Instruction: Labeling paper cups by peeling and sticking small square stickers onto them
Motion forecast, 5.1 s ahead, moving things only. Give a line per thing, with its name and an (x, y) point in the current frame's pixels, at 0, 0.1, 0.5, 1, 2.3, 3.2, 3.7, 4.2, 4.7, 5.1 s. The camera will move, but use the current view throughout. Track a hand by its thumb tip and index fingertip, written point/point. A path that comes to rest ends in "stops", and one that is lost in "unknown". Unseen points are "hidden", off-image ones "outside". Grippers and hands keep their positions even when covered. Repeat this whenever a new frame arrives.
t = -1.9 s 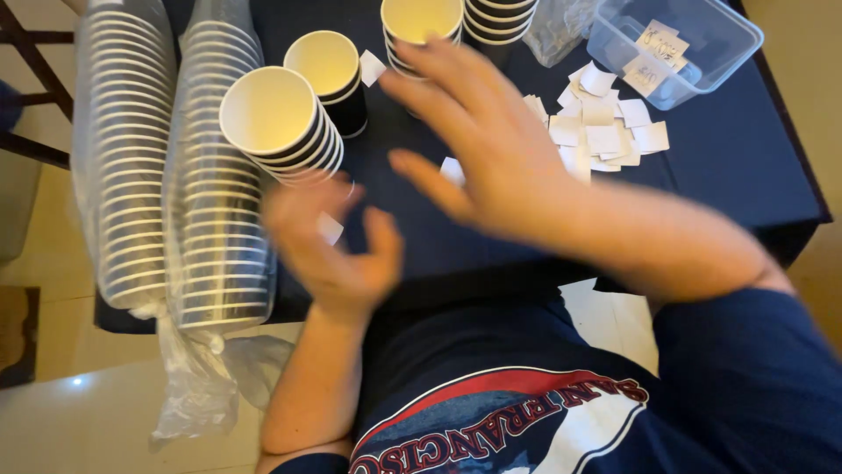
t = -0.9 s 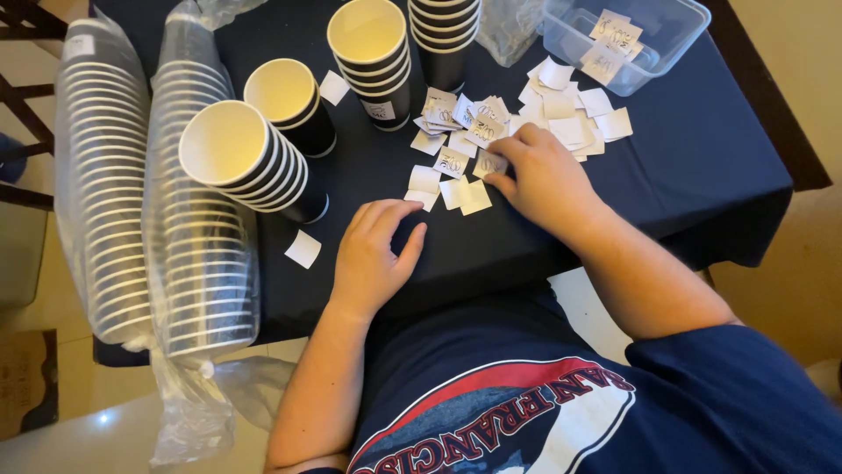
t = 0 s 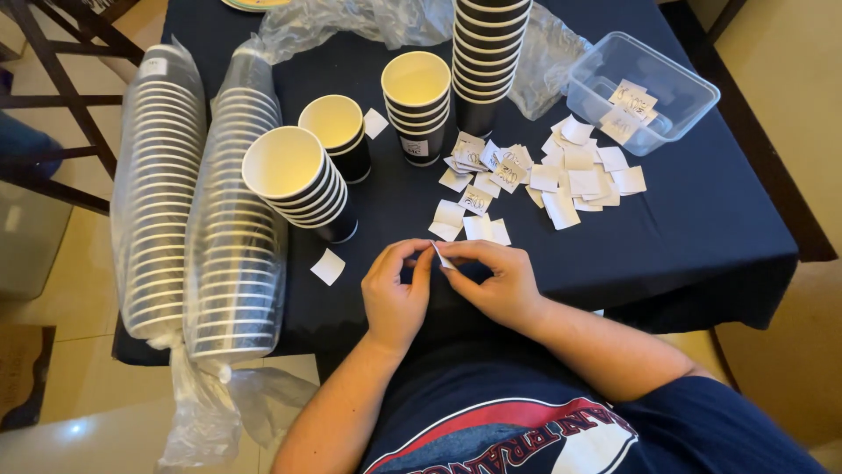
square logo sticker: (442, 255) (441, 256) (442, 255) (442, 264) (442, 269) (442, 270) (456, 267) (452, 265) stops
left hand: (433, 244)/(429, 243) (433, 244)/(431, 243) (433, 245)/(432, 244) (432, 248)/(426, 252) (430, 254)/(424, 260) (430, 252)/(427, 258) (437, 270)/(436, 265) (439, 269)/(443, 272) stops
right hand: (445, 266)/(440, 250) (443, 269)/(438, 251) (443, 268)/(436, 251) (446, 272)/(436, 258) (449, 279)/(439, 269) (450, 278)/(439, 269) (458, 266)/(456, 260) stops

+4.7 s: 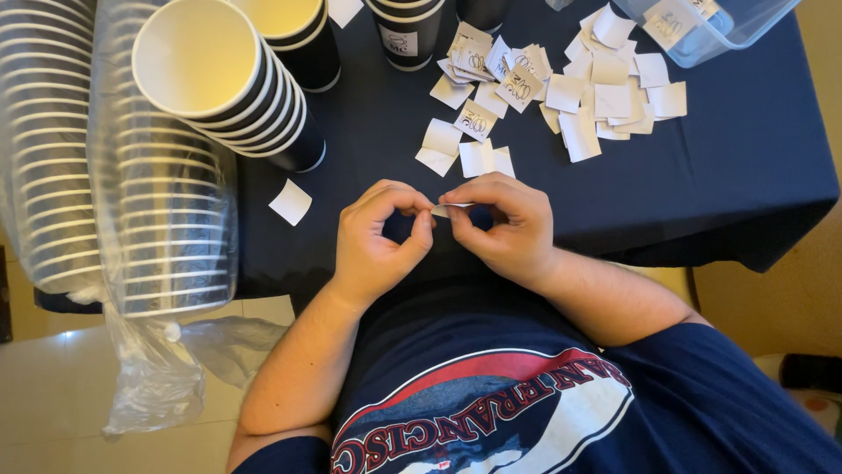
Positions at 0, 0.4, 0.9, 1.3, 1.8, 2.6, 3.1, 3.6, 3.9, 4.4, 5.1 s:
stack of black paper cups: (225, 82) (225, 82) (225, 82) (225, 82) (225, 82) (225, 82) (256, 92) (413, 122) (426, 131) (412, 121) (412, 124)
black paper cup: (299, 149) (299, 149) (299, 149) (299, 149) (299, 149) (299, 149) (338, 178) (434, 215) (437, 226) (433, 214) (435, 216)
square logo sticker: (445, 209) (444, 210) (444, 208) (434, 201) (443, 194) (586, 137) (515, 208) (471, 233) (472, 221) (460, 219) (459, 215)
white sticker backing paper: hidden hidden hidden (428, 210) (428, 209) (424, 169) stops
left hand: (429, 208)/(431, 210) (430, 207)/(432, 211) (431, 214)/(429, 217) (428, 212)/(425, 216) (426, 211)/(424, 212) (347, 138)/(190, 136) (330, 216)/(318, 124) (394, 207)/(423, 161) (406, 198)/(429, 149) (395, 186)/(430, 141) (393, 193)/(413, 136)
right hand: (447, 204)/(448, 195) (447, 205)/(448, 199) (445, 206)/(446, 195) (444, 208)/(445, 197) (451, 193)/(455, 192) (606, 121)/(576, 100) (520, 198)/(518, 142) (491, 232)/(482, 222) (484, 208)/(477, 178) (468, 215)/(477, 192) (458, 212)/(484, 184)

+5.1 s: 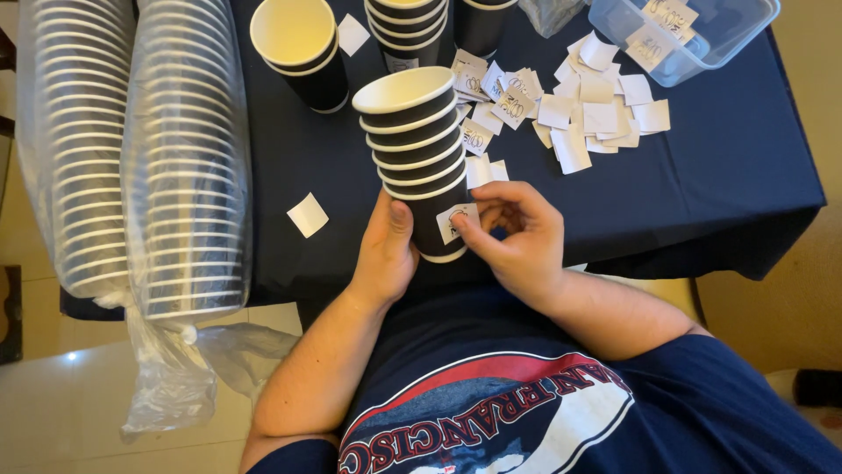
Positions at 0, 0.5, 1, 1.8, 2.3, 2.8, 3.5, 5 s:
stack of black paper cups: (412, 137) (424, 151) (425, 158) (620, 145) (545, 193) (551, 191) (389, 70) (349, 79)
black paper cup: (434, 222) (441, 238) (448, 250) (375, 174) outside outside stops
black paper cup: hidden hidden hidden (554, 196) (508, 238) (505, 247) (412, 270) (362, 176)
square logo sticker: (457, 222) (463, 231) (455, 253) hidden hidden hidden hidden hidden
square logo sticker: (476, 137) (476, 137) (476, 137) (476, 137) (476, 137) (476, 137) hidden (480, 198)
left hand: (395, 201)/(413, 151) (400, 210)/(438, 173) (394, 207)/(452, 185) (427, 223)/(355, 125) outside (532, 304)/(475, 173) (406, 332)/(409, 236) (474, 204)/(466, 196)
right hand: (456, 219)/(479, 193) (448, 242)/(454, 236) (493, 242)/(497, 195) (626, 175)/(594, 111) (528, 228)/(533, 154) (550, 216)/(518, 159) (374, 140)/(419, 2) (486, 201)/(486, 191)

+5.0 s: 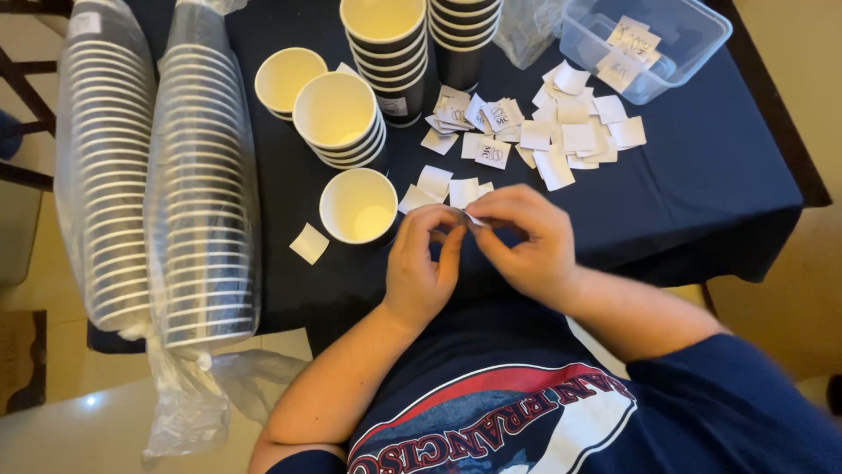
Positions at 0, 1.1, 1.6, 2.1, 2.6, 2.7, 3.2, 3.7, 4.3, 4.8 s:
square logo sticker: (467, 217) (463, 249) (462, 258) (463, 262) (469, 259) (469, 259) (466, 268) stops
left hand: (460, 223)/(452, 216) (450, 228)/(448, 232) (451, 235)/(448, 243) (453, 238)/(449, 247) (455, 248)/(451, 254) stops
right hand: (472, 220)/(470, 211) (465, 247)/(455, 239) (461, 257)/(454, 248) (462, 262)/(458, 253) (464, 261)/(461, 247) (464, 261)/(461, 247) (466, 266)/(459, 259) stops

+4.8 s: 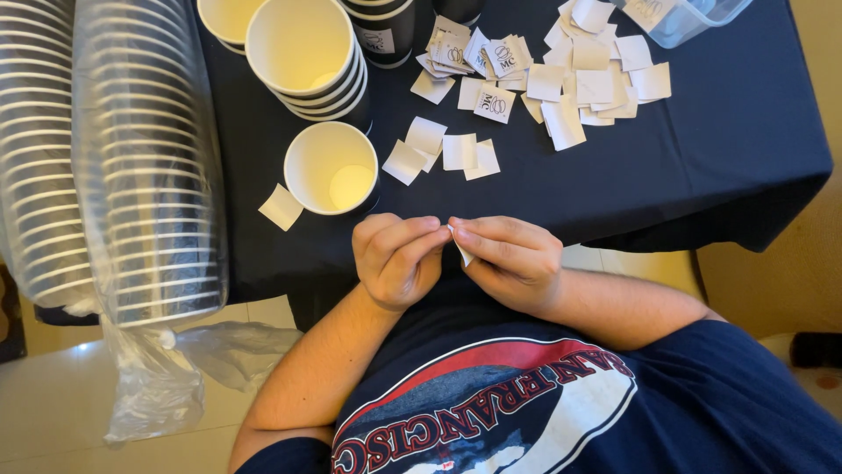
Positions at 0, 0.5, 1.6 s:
square logo sticker: (460, 246) (468, 249) (466, 263)
left hand: (449, 221)/(446, 229) (455, 234)/(447, 239) (448, 250)/(442, 248)
right hand: (462, 242)/(452, 236) (466, 246)/(462, 237) (465, 261)/(467, 253)

